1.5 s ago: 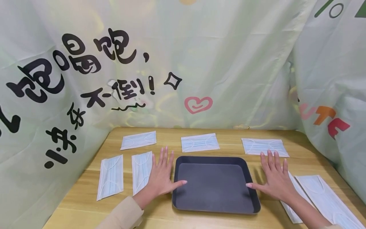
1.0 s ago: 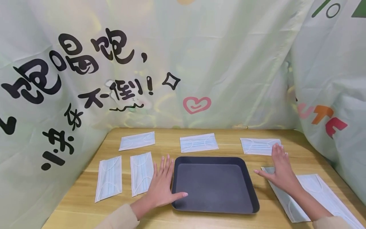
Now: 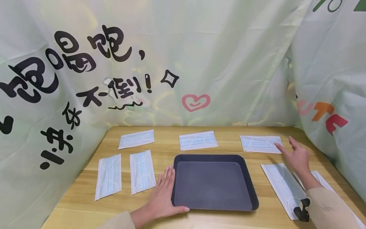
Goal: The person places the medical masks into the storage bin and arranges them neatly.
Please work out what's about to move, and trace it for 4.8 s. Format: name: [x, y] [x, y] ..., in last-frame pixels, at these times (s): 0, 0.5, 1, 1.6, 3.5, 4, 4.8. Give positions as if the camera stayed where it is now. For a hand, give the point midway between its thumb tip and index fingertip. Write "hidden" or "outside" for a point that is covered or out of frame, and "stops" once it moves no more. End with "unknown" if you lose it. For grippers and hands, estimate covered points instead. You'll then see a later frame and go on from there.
right hand: [289, 140] [289, 144] [290, 146] [290, 151] [292, 154] [286, 152] [286, 149]

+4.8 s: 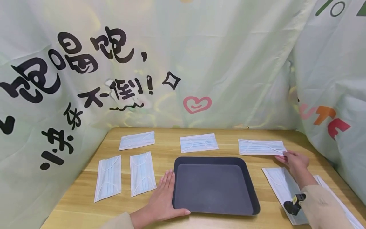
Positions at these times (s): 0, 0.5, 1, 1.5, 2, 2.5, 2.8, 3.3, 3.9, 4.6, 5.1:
light blue medical mask: [262, 147] [264, 146] [264, 144] [267, 142] [270, 139] [268, 138] [266, 138] [255, 146] [241, 154] [228, 163] [214, 168]
right hand: [288, 153] [289, 149] [289, 142] [289, 136] [293, 130] [292, 129] [290, 131] [280, 139] [266, 147] [250, 155] [234, 159]

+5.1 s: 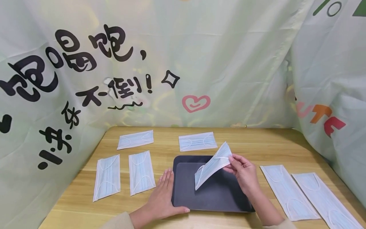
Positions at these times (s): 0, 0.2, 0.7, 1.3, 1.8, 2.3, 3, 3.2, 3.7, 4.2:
light blue medical mask: [213, 166] [211, 166] [209, 174] [210, 178] [209, 181] stops
right hand: [233, 158] [231, 159] [233, 170] [237, 182] [237, 188] [240, 190] [254, 182] [262, 183] [278, 189] [293, 199]

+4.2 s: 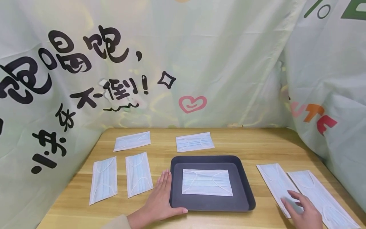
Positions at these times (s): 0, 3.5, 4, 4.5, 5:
light blue medical mask: [282, 188] hidden hidden [281, 188] [285, 179]

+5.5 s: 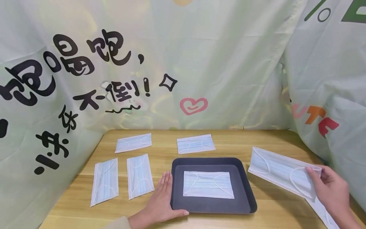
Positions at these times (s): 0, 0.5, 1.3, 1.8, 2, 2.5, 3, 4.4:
light blue medical mask: [283, 174] [265, 168] [233, 172] [219, 175] [216, 175] [208, 178] [208, 181] [208, 183]
right hand: [313, 170] [295, 165] [255, 165] [238, 165] [234, 164] [225, 168] [227, 175] [267, 168]

